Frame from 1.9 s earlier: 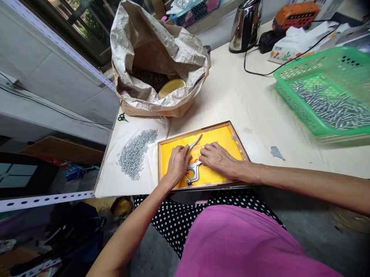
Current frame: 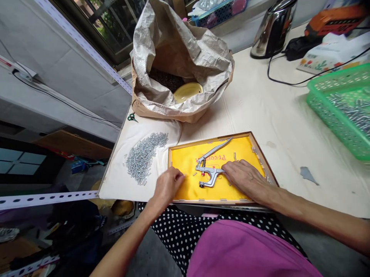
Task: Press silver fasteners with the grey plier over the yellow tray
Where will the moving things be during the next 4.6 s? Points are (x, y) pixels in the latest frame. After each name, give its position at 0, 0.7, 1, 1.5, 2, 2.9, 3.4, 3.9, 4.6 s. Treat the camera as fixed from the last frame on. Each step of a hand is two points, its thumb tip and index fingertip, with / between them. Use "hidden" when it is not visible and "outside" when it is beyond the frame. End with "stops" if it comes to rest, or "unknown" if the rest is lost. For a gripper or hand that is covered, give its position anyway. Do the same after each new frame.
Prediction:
grey metal plier: (210, 170) (209, 170) (209, 171) (207, 174) (207, 175) (210, 166) (207, 167) (209, 161) (204, 174)
small silver fastener: (184, 175) (198, 179) (202, 180) (201, 185) (201, 186) hidden hidden hidden hidden
left hand: (179, 174)/(180, 177) (198, 176)/(196, 180) (206, 178)/(201, 182) (204, 185)/(201, 189) (205, 184)/(200, 189) (210, 168)/(208, 156) (210, 162)/(207, 152) (197, 177)/(196, 174) (154, 148)/(155, 151)
right hand: (229, 172)/(227, 177) (226, 172)/(222, 175) (226, 172)/(221, 174) (220, 174)/(219, 173) (220, 177)/(210, 153) (216, 160)/(212, 158) (217, 162)/(214, 160) (229, 162)/(229, 166) (218, 172)/(219, 177)

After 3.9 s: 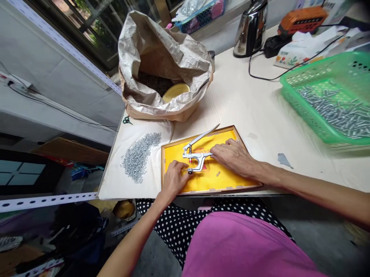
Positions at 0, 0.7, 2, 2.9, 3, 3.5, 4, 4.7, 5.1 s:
grey metal plier: (198, 155) (195, 169) (194, 168) (193, 169) (193, 169) (195, 170) (195, 171) stops
small silver fastener: hidden hidden (188, 175) (189, 178) (189, 179) (191, 181) (193, 182) stops
left hand: (188, 172)/(188, 169) (149, 148)/(150, 151) (191, 174)/(187, 178) (193, 178)/(187, 183) (193, 179)/(187, 184) (197, 181)/(190, 186) (197, 181)/(189, 187) (197, 182)/(192, 189) (196, 180)/(191, 185)
right hand: (214, 155)/(216, 159) (207, 166)/(209, 170) (209, 164)/(207, 169) (207, 165)/(206, 168) (207, 165)/(206, 168) (206, 166)/(205, 168) (204, 164)/(205, 165) (199, 161)/(197, 152) (207, 168)/(196, 151)

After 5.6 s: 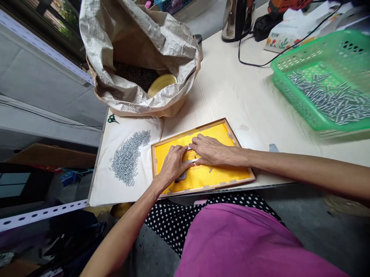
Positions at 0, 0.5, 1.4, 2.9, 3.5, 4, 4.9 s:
small silver fastener: hidden hidden hidden (166, 159) (175, 169) (173, 171) (176, 174)
left hand: (193, 161)/(189, 148) (192, 160)/(192, 155) (153, 153)/(157, 152) (163, 161)/(164, 159) (173, 170)/(175, 170) (172, 172)/(174, 173) (179, 172)/(176, 176)
right hand: (193, 161)/(191, 151) (194, 158)/(194, 152) (196, 141)/(199, 143) (194, 138)/(192, 140) stops

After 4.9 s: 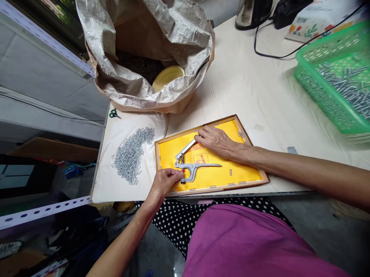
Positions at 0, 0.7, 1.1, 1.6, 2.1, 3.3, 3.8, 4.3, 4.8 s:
grey metal plier: (190, 165) (190, 171) (191, 171) (195, 160) (195, 154) (186, 160) (186, 160) (186, 161) (182, 150)
small silver fastener: hidden hidden hidden hidden hidden hidden hidden (139, 158) (138, 173)
left hand: (186, 173)/(182, 176) (188, 179)/(181, 186) (187, 179)/(181, 182) (197, 162)/(195, 146) (198, 158)/(198, 149) (161, 168)/(162, 170) (141, 155)/(143, 154) (139, 159)/(139, 161) (140, 177)/(143, 173)
right hand: (200, 139)/(199, 140) (205, 178)/(191, 151) (204, 171)/(190, 152) (199, 160)/(197, 150) (198, 154)/(198, 144) (199, 162)/(200, 165) (200, 162)/(200, 165) (197, 162)/(198, 163) (136, 172)/(143, 174)

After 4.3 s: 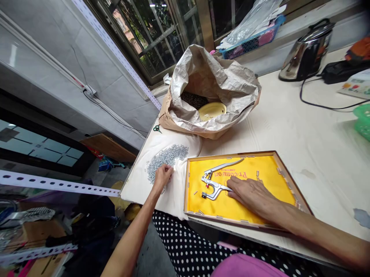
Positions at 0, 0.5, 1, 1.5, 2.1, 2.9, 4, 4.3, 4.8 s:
grey metal plier: (216, 185) (214, 173) (214, 173) (215, 182) (221, 186) (220, 187) (220, 188) (220, 188) (226, 188)
small silver fastener: (172, 168) (174, 181) (169, 182) (184, 186) (211, 191) (214, 196) (214, 198) (215, 198) hidden
left hand: (172, 169)/(172, 171) (178, 184)/(176, 183) (169, 182)/(167, 183) (185, 187)/(182, 185) (214, 191)/(208, 195) (221, 197)/(210, 200) (223, 200)/(212, 202) (217, 194)/(212, 195) (225, 194)/(228, 173)
right hand: (229, 189)/(229, 191) (173, 179)/(177, 183) (171, 178)/(171, 181) (217, 192)/(219, 192) (238, 187)/(238, 192) (240, 189)/(239, 194) (231, 192)/(225, 169) (231, 191)/(224, 172) (237, 195)/(230, 174)

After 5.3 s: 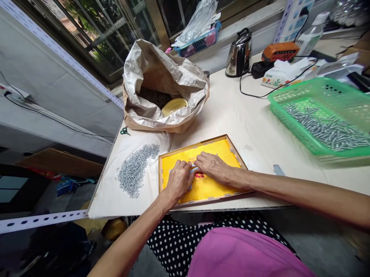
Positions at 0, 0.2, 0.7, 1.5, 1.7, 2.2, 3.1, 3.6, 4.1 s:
grey metal plier: (194, 167) (195, 169) (187, 176) (192, 169) (198, 171) (194, 169) (195, 175) stops
small silver fastener: hidden hidden hidden hidden hidden (171, 178) (188, 184) (190, 185) (191, 188)
left hand: (192, 172)/(193, 169) (193, 173)/(193, 172) (180, 165)/(178, 159) (150, 166)/(152, 168) (149, 165)/(152, 167) (172, 178)/(172, 180) (191, 182)/(187, 185) (194, 183)/(190, 187) (198, 185)/(188, 193)
right hand: (199, 167)/(198, 168) (200, 167)/(199, 169) (198, 173)/(197, 171) (206, 172)/(210, 175) (214, 172)/(214, 177) (211, 170)/(210, 174) (210, 175)/(206, 176) (211, 175)/(207, 178) (208, 174)/(206, 176)

